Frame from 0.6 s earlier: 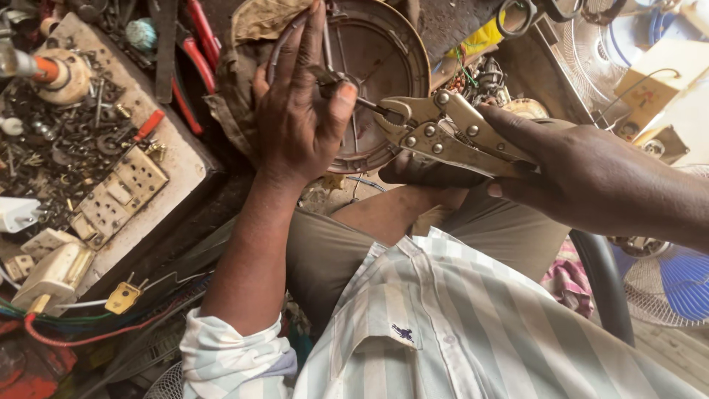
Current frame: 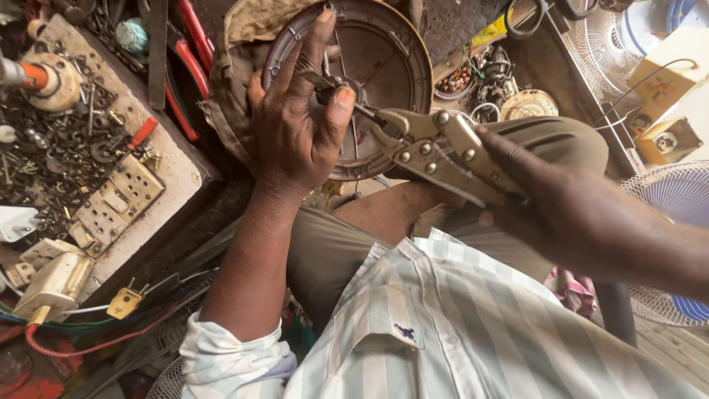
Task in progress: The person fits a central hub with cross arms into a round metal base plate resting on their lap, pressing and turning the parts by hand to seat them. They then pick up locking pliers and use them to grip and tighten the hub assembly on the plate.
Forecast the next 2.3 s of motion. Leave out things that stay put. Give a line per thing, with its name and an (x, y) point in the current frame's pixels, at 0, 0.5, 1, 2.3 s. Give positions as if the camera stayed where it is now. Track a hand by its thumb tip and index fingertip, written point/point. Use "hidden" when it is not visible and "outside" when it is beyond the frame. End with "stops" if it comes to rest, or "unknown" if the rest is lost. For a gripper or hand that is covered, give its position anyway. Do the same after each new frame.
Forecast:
metal locking pliers: (449, 155) (404, 195) (457, 108) (464, 126)
left hand: (348, 96)/(322, 30) (355, 87)/(323, 6) (377, 125)/(372, 26) unknown
right hand: (486, 221)/(490, 131) (421, 258)/(419, 193) (503, 172)/(485, 88) (522, 183)/(502, 98)

